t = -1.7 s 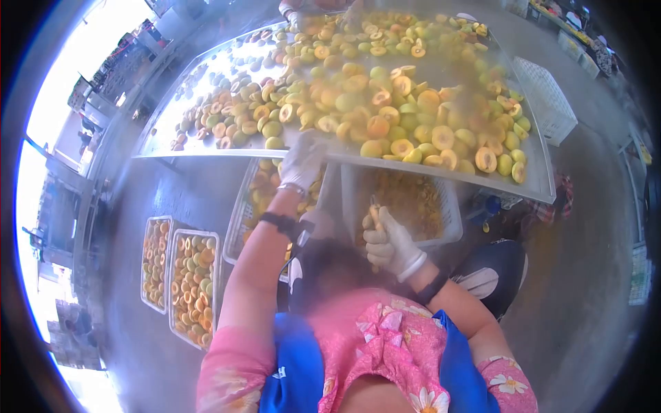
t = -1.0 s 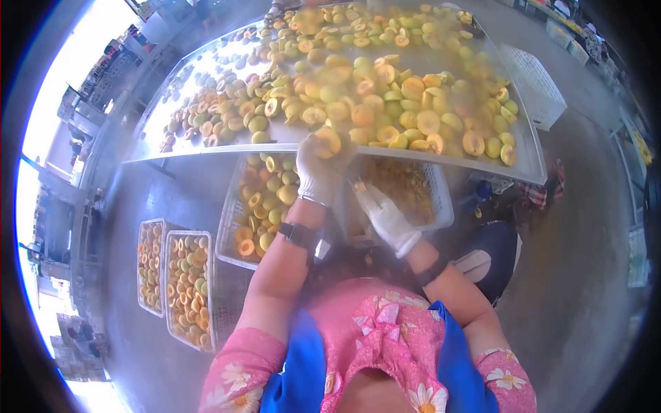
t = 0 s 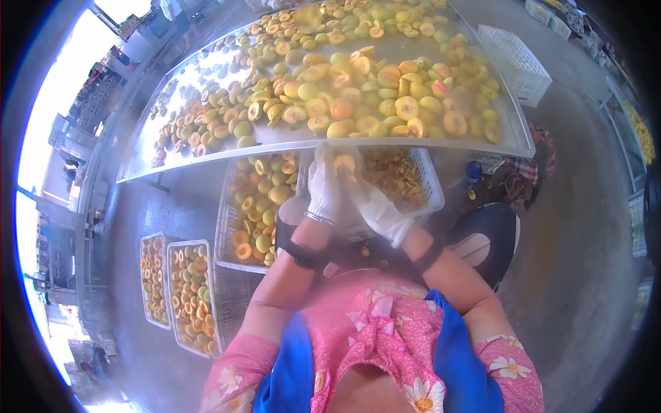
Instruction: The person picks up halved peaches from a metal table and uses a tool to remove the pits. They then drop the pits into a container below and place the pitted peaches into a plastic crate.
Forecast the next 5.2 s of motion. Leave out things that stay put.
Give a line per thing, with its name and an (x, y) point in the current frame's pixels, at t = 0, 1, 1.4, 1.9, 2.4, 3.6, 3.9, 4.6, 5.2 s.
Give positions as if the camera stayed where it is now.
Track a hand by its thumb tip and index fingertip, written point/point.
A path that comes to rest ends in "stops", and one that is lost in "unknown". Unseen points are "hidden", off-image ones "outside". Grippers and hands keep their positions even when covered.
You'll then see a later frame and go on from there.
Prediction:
peach pitting tool: (351, 179) (327, 193) (317, 200) (346, 177) (348, 172) (350, 177) (349, 181) (349, 185) hidden
yellow-orange peach half: (344, 165) (313, 177) (302, 182) hidden hidden hidden hidden hidden hidden
yellow peach half: (318, 122) (318, 122) (318, 122) (315, 122) (311, 123) (336, 167) (339, 170) (343, 172) (344, 177)
left hand: (323, 144)/(344, 150) (335, 165)/(347, 185) (277, 164)/(299, 166) (315, 124)/(298, 116) (318, 126)/(317, 117) (317, 148)/(338, 152) (319, 150)/(340, 156) (322, 148)/(341, 154) (330, 150)/(344, 157)
right hand: (347, 181)/(342, 187) (341, 202)/(342, 227) (331, 200)/(325, 219) (348, 174)/(343, 194) (351, 172)/(338, 193) (348, 182)/(347, 174) (346, 184)/(343, 186) (352, 185)/(347, 202) (350, 191)/(353, 213)

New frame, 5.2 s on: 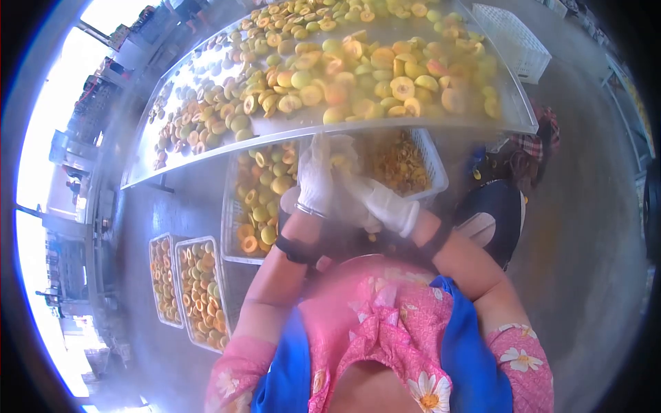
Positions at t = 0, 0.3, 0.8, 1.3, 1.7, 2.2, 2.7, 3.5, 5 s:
peach pitting tool: hidden hidden hidden (301, 171) (329, 151) (337, 138) (341, 147) (343, 160) hidden
yellow-green peach half: (290, 103) (290, 103) (290, 103) (290, 103) (290, 103) (292, 99) (321, 139) (335, 147) hidden
left hand: (323, 135)/(340, 141) (315, 138)/(338, 142) (336, 147)/(351, 166) (281, 145)/(300, 155) (278, 122)/(263, 109) (289, 100)/(289, 92) (306, 133)/(321, 122) (321, 139)/(332, 136) (350, 150)/(349, 160)
right hand: (347, 175)/(351, 198) (342, 172)/(348, 196) (341, 184)/(345, 209) (324, 174)/(319, 199) (338, 149)/(327, 165) (348, 136)/(333, 154) (345, 154)/(334, 161) (339, 163)/(338, 166) (341, 177)/(345, 197)

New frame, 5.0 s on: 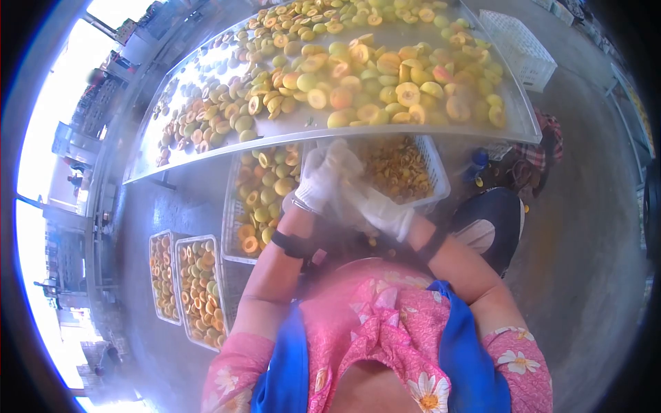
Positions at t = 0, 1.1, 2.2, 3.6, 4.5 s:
yellow-orange peach half: hidden hidden (337, 147) (343, 168) hidden
left hand: (353, 156)/(352, 165) (290, 136)/(284, 131) (323, 135)/(334, 129) (336, 147)/(353, 162) (302, 115)/(290, 99)
right hand: (344, 183)/(347, 203) (357, 163)/(350, 179) (356, 158)/(352, 170) (348, 181)/(352, 204) (347, 164)/(349, 181)

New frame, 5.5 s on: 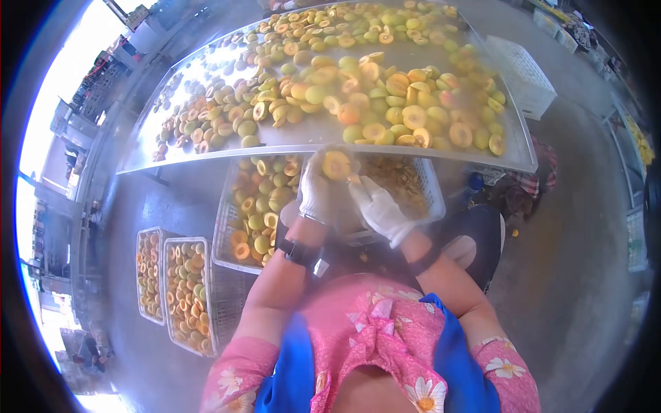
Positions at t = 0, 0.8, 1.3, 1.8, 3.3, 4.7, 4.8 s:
peach pitting tool: (353, 180) (350, 188) hidden hidden (357, 184) (349, 68) (343, 67)
yellow peach half: (336, 164) (342, 174) (349, 184) hidden hidden hidden hidden
reddish orange peach half: (349, 115) (349, 115) (349, 115) (349, 115) (349, 115) (315, 113) (319, 113)
left hand: (322, 153)/(334, 148) (322, 153)/(341, 158) (341, 158)/(358, 178) (332, 171)/(345, 192) (326, 137)/(323, 110) (307, 110)/(307, 105) (315, 111)/(313, 105)
right hand: (352, 183)/(352, 187) (349, 190)/(340, 199) (347, 199)/(348, 218) (335, 210)/(343, 233) (358, 178)/(347, 190) (343, 74)/(353, 69) (337, 72)/(347, 64)

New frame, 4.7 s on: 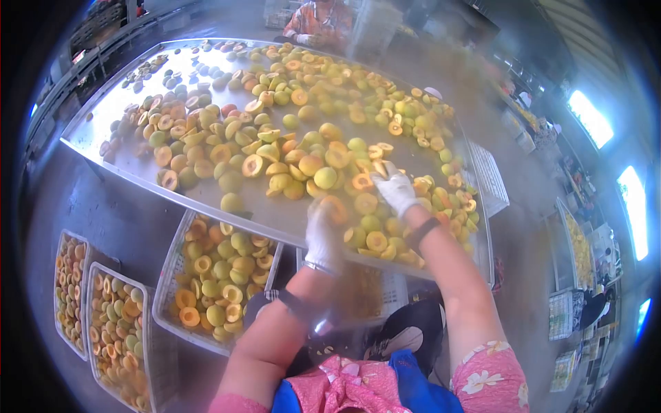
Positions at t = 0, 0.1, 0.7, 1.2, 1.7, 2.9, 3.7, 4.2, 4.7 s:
peach pitting tool: (379, 168) (370, 162) (361, 165) (375, 181) (386, 221) (355, 256) (371, 261) hidden hidden
reddish orange peach half: (334, 210) (336, 209) (334, 208) (336, 204) (334, 212) (351, 240) (372, 252) (377, 264) (392, 285)
left hand: (330, 205)/(327, 196) (336, 208)/(332, 196) (331, 203)/(327, 192) (323, 196)/(326, 190) (311, 194)/(327, 188) (326, 211)/(357, 221) (360, 221)/(378, 228) (371, 227)/(386, 235) (399, 256)/(403, 268)
right hand: (372, 174)/(380, 169) (364, 167)/(373, 159) (356, 173)/(362, 158) (367, 191)/(376, 179) (383, 228)/(379, 224) (353, 264)/(354, 256) (374, 266)/(359, 270) (380, 281)/(365, 283) (381, 295)/(368, 295)

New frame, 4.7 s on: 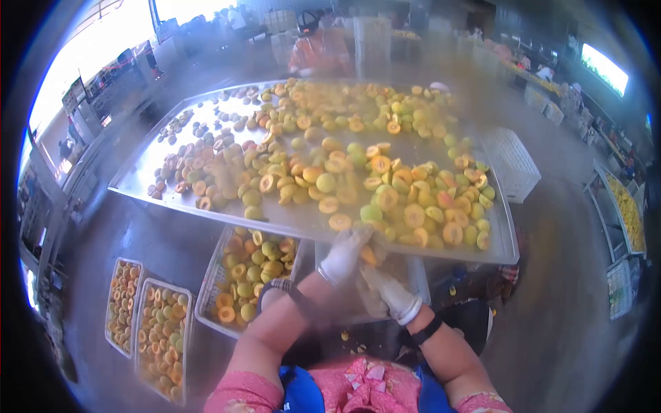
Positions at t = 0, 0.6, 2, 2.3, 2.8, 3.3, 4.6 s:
peach pitting tool: hidden hidden (355, 283) (366, 269) (360, 263) (355, 263) hidden
reddish orange peach half: (368, 255) (359, 270) (329, 260) hidden hidden hidden hidden
yellow peach half: (340, 222) (340, 222) (340, 222) (340, 222) (330, 204) (338, 247) (360, 271)
left hand: (369, 226)/(380, 239) (362, 246)/(367, 255) (318, 237)/(332, 239) (286, 226)/(284, 221) (343, 219)/(334, 207) (328, 237)/(339, 234) (346, 242)/(368, 259)
right hand: (366, 268)/(356, 270) (358, 283)/(352, 303) (366, 282)/(358, 300) (372, 265)/(364, 280) (367, 261)/(353, 277) (361, 264)/(348, 283) (366, 281)/(353, 297)

